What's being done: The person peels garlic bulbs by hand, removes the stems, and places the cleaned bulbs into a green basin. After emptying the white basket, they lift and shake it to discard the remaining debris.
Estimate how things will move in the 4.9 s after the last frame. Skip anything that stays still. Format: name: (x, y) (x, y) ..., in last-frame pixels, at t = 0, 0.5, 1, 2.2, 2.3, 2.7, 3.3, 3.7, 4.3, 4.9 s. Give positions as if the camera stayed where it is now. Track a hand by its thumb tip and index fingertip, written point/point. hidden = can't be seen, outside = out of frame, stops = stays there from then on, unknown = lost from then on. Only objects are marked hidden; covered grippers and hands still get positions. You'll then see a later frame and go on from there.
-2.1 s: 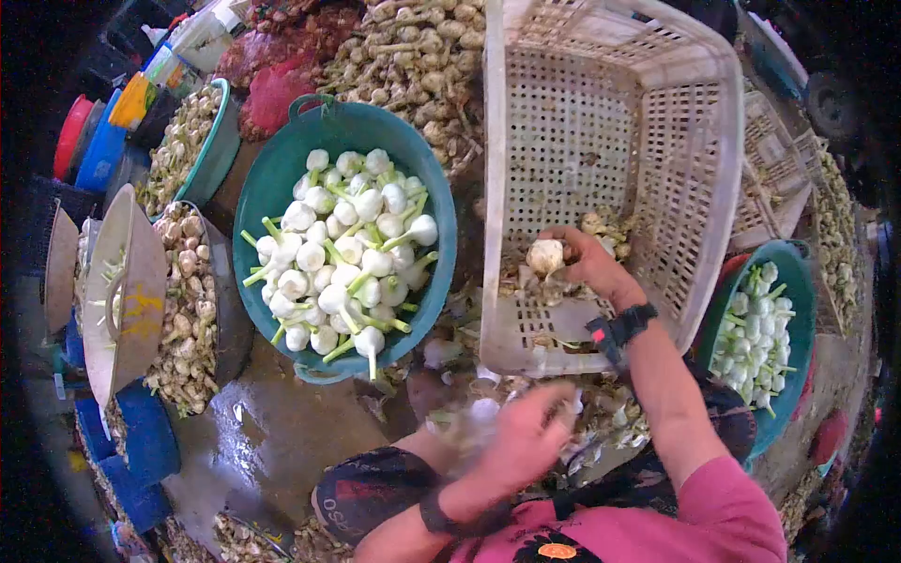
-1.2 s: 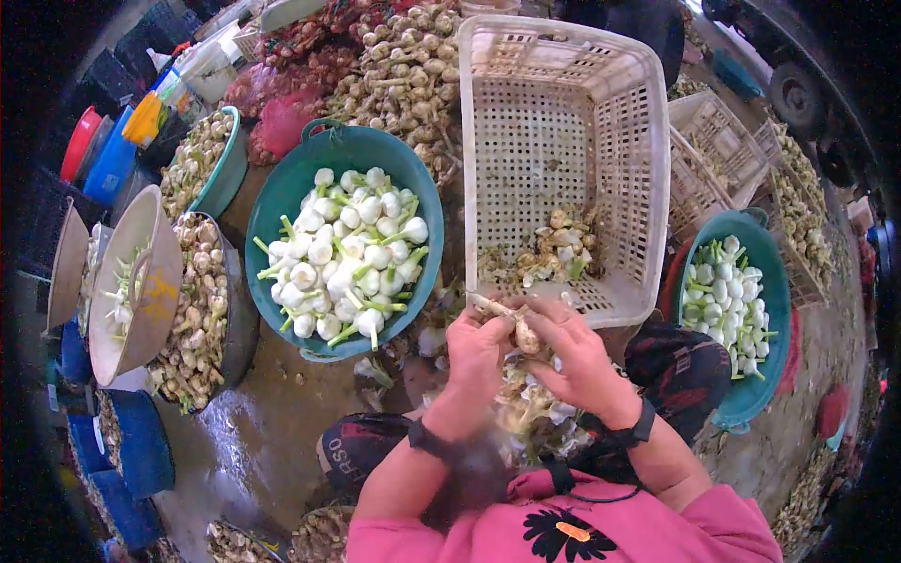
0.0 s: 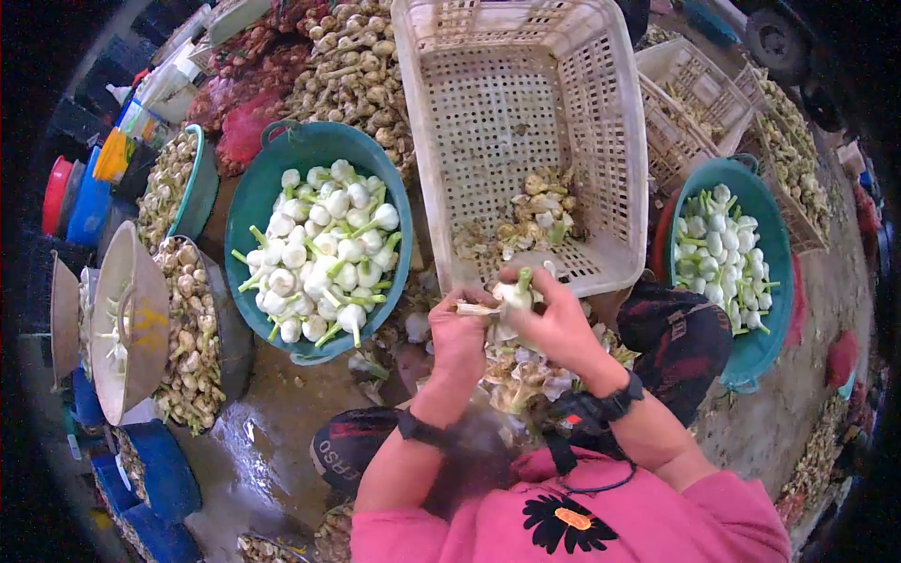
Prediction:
garlic bulb with stem: (514, 300) (546, 293) (599, 272) hidden hidden hidden hidden hidden hidden hidden
garlic bulb with stem: hidden hidden hidden hidden hidden (489, 206) (458, 294) (462, 297) (488, 285) (498, 282)
left hand: (490, 317)/(488, 297) (537, 318)/(528, 312) (514, 331)/(499, 335) (530, 314)/(527, 314) (526, 310)/(525, 308) (467, 267)/(469, 258) (447, 291)/(445, 266) (445, 286)/(443, 268) (455, 276)/(463, 273) (471, 285)/(475, 275)
right hand: (512, 298)/(509, 278) (572, 265)/(551, 266) (621, 232)/(596, 235) (530, 190)/(530, 178) (527, 188)/(529, 175) (501, 226)/(486, 183) (478, 313)/(457, 281) (483, 311)/(460, 285) (495, 295)/(495, 253) (514, 285)/(505, 253)

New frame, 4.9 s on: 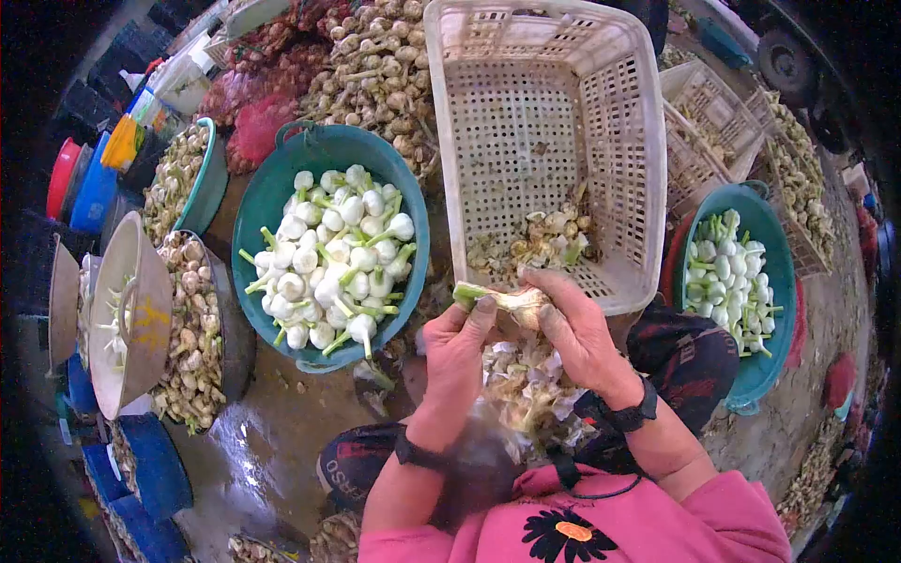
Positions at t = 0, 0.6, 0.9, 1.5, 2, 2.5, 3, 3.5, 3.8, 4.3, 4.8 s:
garlic bulb with stem: (528, 307) (583, 274) (565, 311) (517, 307) (516, 306) (539, 301) (539, 312) (529, 324) (535, 325) (529, 332) (524, 355)
small knife: hidden hidden hidden (538, 322) (548, 308) (552, 312) (556, 315) (560, 317) (543, 332) (564, 313) hidden
left hand: (500, 308)/(504, 297) (489, 319)/(492, 314) (551, 356)/(537, 327) (523, 321)/(519, 292) (526, 319)/(520, 300) (529, 321)/(522, 281) (508, 323)/(524, 298) (549, 339)/(499, 268) (530, 339)/(517, 274) (545, 346)/(509, 270) (537, 356)/(524, 314)
right hand: (545, 311)/(535, 278) (629, 237)/(585, 226) (617, 264)/(561, 250) (555, 335)/(550, 321) (537, 337)/(554, 342) (561, 298)/(552, 300) (575, 306)/(556, 303) (586, 324)/(578, 314) (548, 354)/(560, 352) (583, 295)/(575, 288) (541, 260)/(539, 257)

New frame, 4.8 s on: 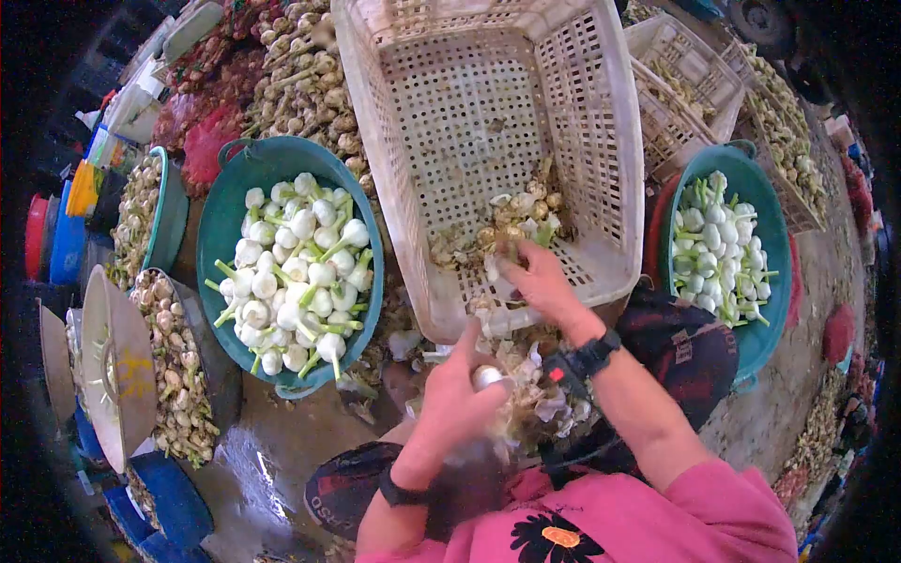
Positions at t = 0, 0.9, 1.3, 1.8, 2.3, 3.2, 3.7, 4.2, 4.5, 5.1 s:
garlic bulb with stem: (487, 379) (455, 372) hidden hidden hidden hidden hidden hidden (213, 457) hidden
garlic bulb with stem: hidden (445, 295) (443, 343) (472, 362) (454, 382) (489, 354) (481, 352) (479, 358) (194, 424) hidden
left hand: (500, 381)/(484, 331) (446, 324)/(422, 285) (461, 355)/(434, 310) (479, 376)/(473, 335) (438, 399)/(439, 334) (497, 385)/(482, 323) (475, 363)/(480, 340) (488, 378)/(495, 334) (182, 418)/(189, 388) (449, 357)/(457, 330)
right hand: (501, 262)/(500, 256) (452, 268)/(431, 255) (491, 335)/(469, 309) (501, 363)/(498, 342) (553, 274)/(549, 255) (505, 345)/(502, 341) (507, 337)/(499, 335) (503, 319)/(489, 313) (535, 291)/(537, 293) (533, 187)/(538, 180)

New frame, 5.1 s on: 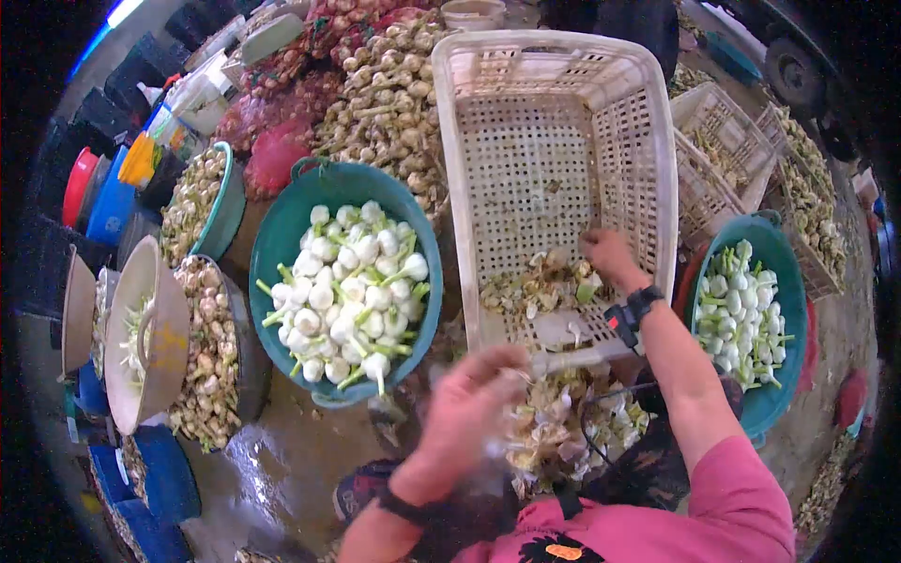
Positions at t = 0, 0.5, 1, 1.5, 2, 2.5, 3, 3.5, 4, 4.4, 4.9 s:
garlic bulb with stem: hidden (545, 246) (483, 344) (491, 364) (467, 380) (498, 382) (511, 405) (525, 371) (523, 376) (522, 397) (462, 354)
left hand: (510, 377)/(517, 357) (503, 352)/(513, 349) (476, 359)/(468, 320) (499, 380)/(480, 340) (434, 395)/(472, 340) (509, 405)/(517, 355) (519, 434)/(539, 370) (525, 384)/(523, 363) (524, 372)/(527, 360) (494, 409)/(517, 379) (455, 371)/(451, 321)
right hand: (582, 247)/(586, 241) (541, 256)/(545, 235) (527, 345)/(516, 306) (520, 377)/(539, 379) (569, 353)/(568, 337) (539, 400)/(527, 384) (539, 408)/(523, 391) (548, 365)/(557, 357) (540, 385)/(541, 378) (548, 405)/(519, 397) (548, 390)/(556, 398)

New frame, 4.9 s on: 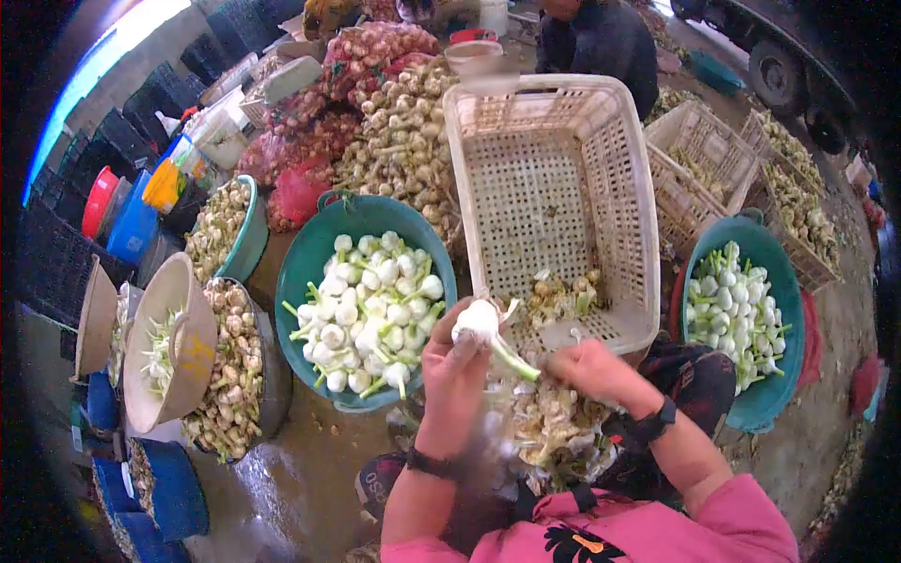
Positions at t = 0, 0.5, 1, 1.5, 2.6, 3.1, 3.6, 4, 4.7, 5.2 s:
garlic bulb with stem: (476, 324) (513, 324) (510, 341) (474, 352) (506, 377) (509, 386) (503, 383) (494, 381) (505, 378) (491, 378)
garlic bulb with stem: hidden hidden hidden hidden (515, 299) (502, 339) (501, 337) (493, 337) (522, 325) (514, 318)
small knife: hidden (520, 344) hidden hidden hidden hidden (523, 337) (569, 351) (549, 362) (537, 369)
left hand: (471, 335)/(467, 300) (536, 370)/(505, 300) (507, 329)/(505, 315) (438, 312)/(468, 312) (492, 332)/(498, 337) (513, 348)/(499, 318) (508, 343)/(499, 312) (470, 330)/(489, 311) (495, 323)/(496, 313) (484, 332)/(491, 321)
right hand: (549, 365)/(558, 377) (518, 346)/(509, 351) (521, 357)/(520, 374) (541, 364)/(554, 362) (522, 318)/(520, 284) (529, 343)/(526, 335) (531, 336)/(536, 332) (566, 325)/(557, 320) (544, 329)/(539, 344) (555, 406)/(555, 387)

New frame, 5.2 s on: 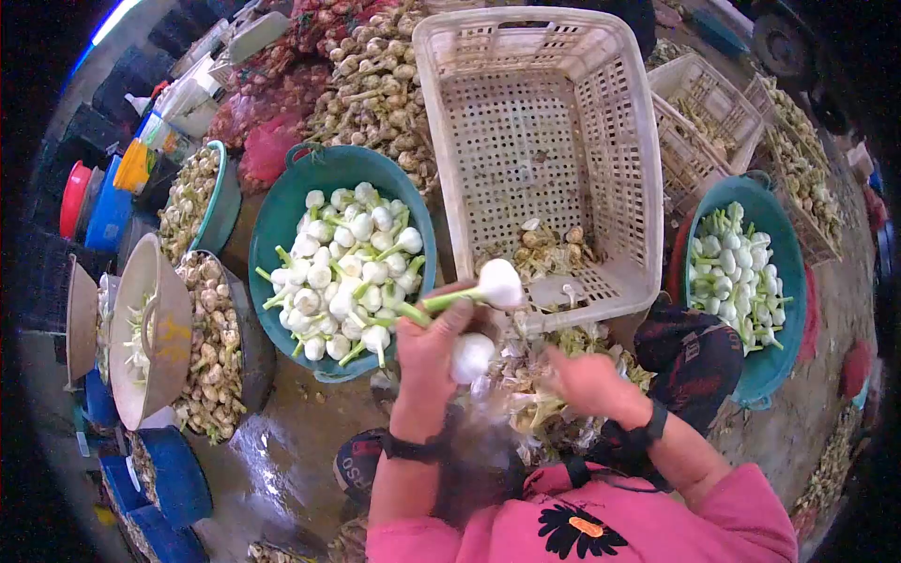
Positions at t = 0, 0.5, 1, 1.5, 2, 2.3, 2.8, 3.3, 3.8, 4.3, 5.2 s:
garlic bulb with stem: (472, 358) (496, 364) (524, 358) (515, 335) (512, 365) (513, 366) (513, 322) hidden hidden hidden hidden
garlic bulb with stem: (498, 284) (522, 308) (578, 265) (525, 296) (540, 297) (546, 295) (555, 312) hidden hidden hidden hidden
garlic bulb with stem: (574, 235) (574, 235) (574, 235) (574, 235) (574, 235) (574, 235) (574, 235) (574, 235) (574, 235) (574, 235) (549, 207)
left hand: (462, 302)/(470, 288) (497, 322)/(501, 308) (522, 364)/(531, 353) (523, 322)/(512, 319) (510, 321)/(510, 330) (503, 310)/(511, 307) (504, 313)/(517, 286) (545, 336)/(559, 315) (526, 336)/(526, 327) (470, 322)/(488, 313) (508, 311)/(520, 311)
right hand: (547, 378)/(547, 355) (535, 315)/(521, 289) (617, 234)/(585, 237) (558, 276)/(537, 283) (574, 269)/(549, 279) (583, 268)/(552, 277) (563, 329)/(565, 302) (569, 356)/(548, 333) (530, 335)/(502, 322) (489, 295)/(469, 284) (550, 218)/(542, 196)

